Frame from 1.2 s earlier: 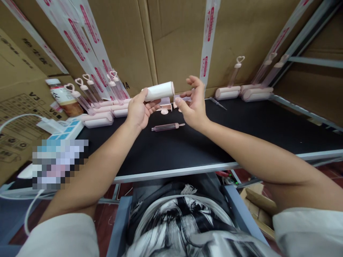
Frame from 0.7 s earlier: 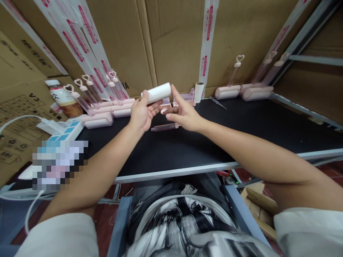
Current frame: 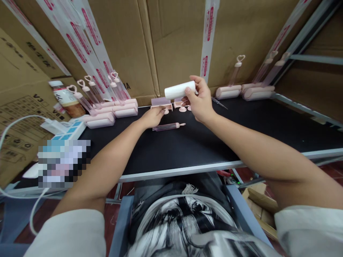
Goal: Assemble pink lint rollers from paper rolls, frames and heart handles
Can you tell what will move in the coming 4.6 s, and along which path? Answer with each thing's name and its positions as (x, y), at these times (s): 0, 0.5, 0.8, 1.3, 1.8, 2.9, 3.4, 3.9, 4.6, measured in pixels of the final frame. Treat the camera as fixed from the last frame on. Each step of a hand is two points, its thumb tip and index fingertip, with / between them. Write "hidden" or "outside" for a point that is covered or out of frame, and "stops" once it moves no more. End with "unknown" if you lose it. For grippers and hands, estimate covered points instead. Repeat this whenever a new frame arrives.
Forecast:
white paper roll: (180, 90) (178, 95) (177, 97) (177, 99) (176, 99) (172, 100) (174, 100) (169, 108) (148, 99)
round pink end cap: (166, 111) (164, 111) (163, 110) (161, 110) (162, 108) (161, 103) (164, 102) hidden hidden
left hand: (166, 111)/(169, 110) (166, 120)/(165, 116) (167, 118)/(166, 108) (166, 119)/(164, 101) (166, 109)/(156, 92) (155, 90)/(154, 94) (163, 95)/(164, 99) (168, 104)/(172, 95) (144, 90)/(148, 96)
right hand: (187, 89)/(187, 75) (187, 91)/(183, 77) (185, 94)/(181, 78) (182, 94)/(179, 82) (182, 92)/(180, 85) (181, 86)/(182, 94) (182, 88)/(181, 93) (174, 93)/(172, 98) (174, 110)/(168, 105)

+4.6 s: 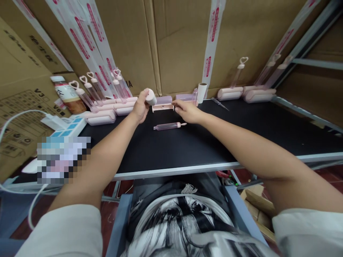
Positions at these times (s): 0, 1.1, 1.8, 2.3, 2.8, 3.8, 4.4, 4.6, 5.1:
white paper roll: (150, 97) (150, 99) (156, 99) (172, 111) (170, 113) (174, 118) hidden hidden hidden
pink roller frame: (163, 108) (164, 113) (175, 109) (186, 119) (183, 120) (183, 113) (178, 105) (179, 106) (175, 106)
left hand: (146, 88)/(150, 95) (146, 85)/(150, 98) (144, 80)/(162, 100) (168, 90)/(183, 112) (167, 91)/(178, 106) (175, 97)/(180, 112) (171, 97)/(170, 112) stops
right hand: (175, 109)/(169, 105) (176, 116)/(170, 112) (180, 90)/(179, 94) (178, 88)/(177, 95) (174, 87)/(176, 99) (179, 99)/(175, 95) (170, 118)/(174, 105) (169, 119)/(171, 103) (168, 115)/(174, 105)

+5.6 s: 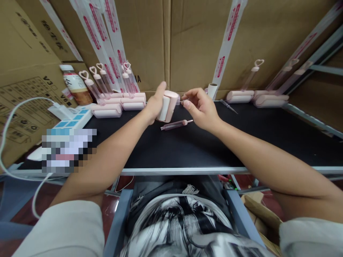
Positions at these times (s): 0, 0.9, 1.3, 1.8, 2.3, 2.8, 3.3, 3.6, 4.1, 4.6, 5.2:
white paper roll: (163, 109) (155, 103) (156, 104) (160, 104) (164, 105) (170, 108) (172, 106) (173, 106) (176, 107) (173, 105) (174, 111)
pink roller frame: (171, 106) (162, 103) (163, 105) (165, 106) (168, 108) (175, 111) (175, 111) (175, 112) (177, 112) (175, 112) (176, 115)
clear pink handle with heart top: (175, 125) (177, 109) (174, 111) (172, 112) (174, 115) (181, 120) (189, 125) (194, 129) (195, 129) (193, 129) (193, 132)
left hand: (160, 79)/(170, 102) (154, 77)/(161, 99) (156, 80)/(160, 100) unknown
right hand: (183, 104)/(183, 99) (180, 114)/(180, 114) (179, 115)/(171, 110) (176, 117)/(171, 111) (174, 120)/(171, 114) (177, 115)/(176, 122) (177, 116)/(178, 124) (176, 119)/(179, 126) (177, 118)/(179, 126) (175, 119)/(176, 127) (176, 121)/(175, 125)

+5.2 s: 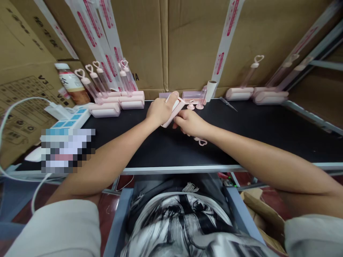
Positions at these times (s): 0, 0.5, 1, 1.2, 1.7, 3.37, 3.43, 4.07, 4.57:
white paper roll: (173, 109) (163, 104) (166, 106) (167, 106) (170, 107) (180, 86) (180, 85) (173, 96) (172, 100)
pink roller frame: (175, 113) (169, 106) (173, 108) (174, 108) (174, 110) (187, 92) (186, 92) (180, 101) (179, 106)
clear pink handle with heart top: (192, 131) (179, 113) (184, 118) (187, 120) (193, 126) (198, 107) (198, 108) (195, 115) (194, 117)
translucent purple roller cover: (164, 95) hidden hidden hidden hidden hidden hidden (159, 89) (163, 94)
left hand: (175, 89)/(172, 109) (166, 81)/(171, 100) (168, 82)/(172, 102) (169, 83)/(173, 103) (171, 86)/(174, 106) unknown
right hand: (175, 119)/(173, 123) (173, 116)/(174, 120) (174, 115)/(178, 122) (174, 115)/(179, 123) (176, 116)/(180, 125) (185, 97)/(187, 100) (185, 98)/(186, 100) (179, 106)/(182, 109) (179, 109)/(182, 113)

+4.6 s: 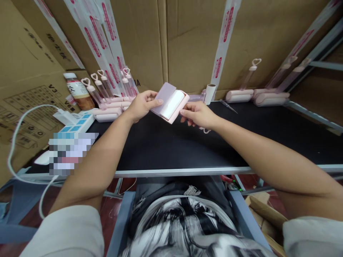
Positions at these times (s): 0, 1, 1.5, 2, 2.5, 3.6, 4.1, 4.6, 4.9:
white paper roll: (173, 104) (171, 105) (172, 105) (157, 109) (137, 115) (132, 116) stops
pink roller frame: (179, 109) (178, 110) (178, 110) (161, 110) (139, 109) (133, 110) stops
clear pink handle with heart top: (194, 120) (193, 121) (193, 121) (195, 126) (133, 91) (125, 93) stops
translucent purple roller cover: (163, 99) (170, 104) (171, 105) (156, 110) (137, 116) (132, 116) stops
clear pink handle tube: (203, 95) (203, 95) (203, 95) (203, 95) (203, 95) (203, 95) (205, 95) (181, 113) (173, 114)
left hand: (167, 103)/(160, 99) (172, 113)/(168, 101) unknown

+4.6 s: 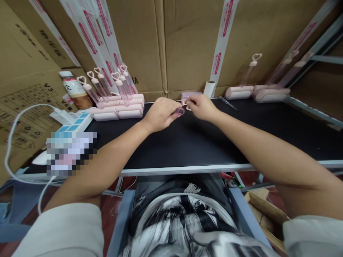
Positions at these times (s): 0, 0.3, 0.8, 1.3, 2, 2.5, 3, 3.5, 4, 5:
clear pink handle tube: (179, 111) (171, 112) (171, 113) (170, 111) (176, 119) (174, 117) (172, 119) (169, 99) (157, 101) (169, 126)
pink heart cap: (189, 106) (189, 106) (191, 104) (181, 107) (185, 119) (182, 117) (180, 119) (184, 107) (161, 122) hidden
left hand: (179, 114)/(181, 110) (171, 118)/(172, 112) (171, 117)/(173, 111) (174, 115)/(173, 111) (176, 123)/(173, 119) (174, 121)/(170, 118) (175, 124)/(171, 120) (171, 95)/(161, 90) (160, 80)/(158, 93) (175, 128)/(172, 124)
right hand: (183, 103)/(186, 108) (193, 102)/(188, 97) (192, 102)/(193, 102) (177, 105)/(183, 104) (180, 124)/(183, 125) (178, 120)/(185, 123) (176, 125)/(186, 125) (182, 103)/(183, 113) (197, 93)/(198, 96) (219, 88)/(220, 86)

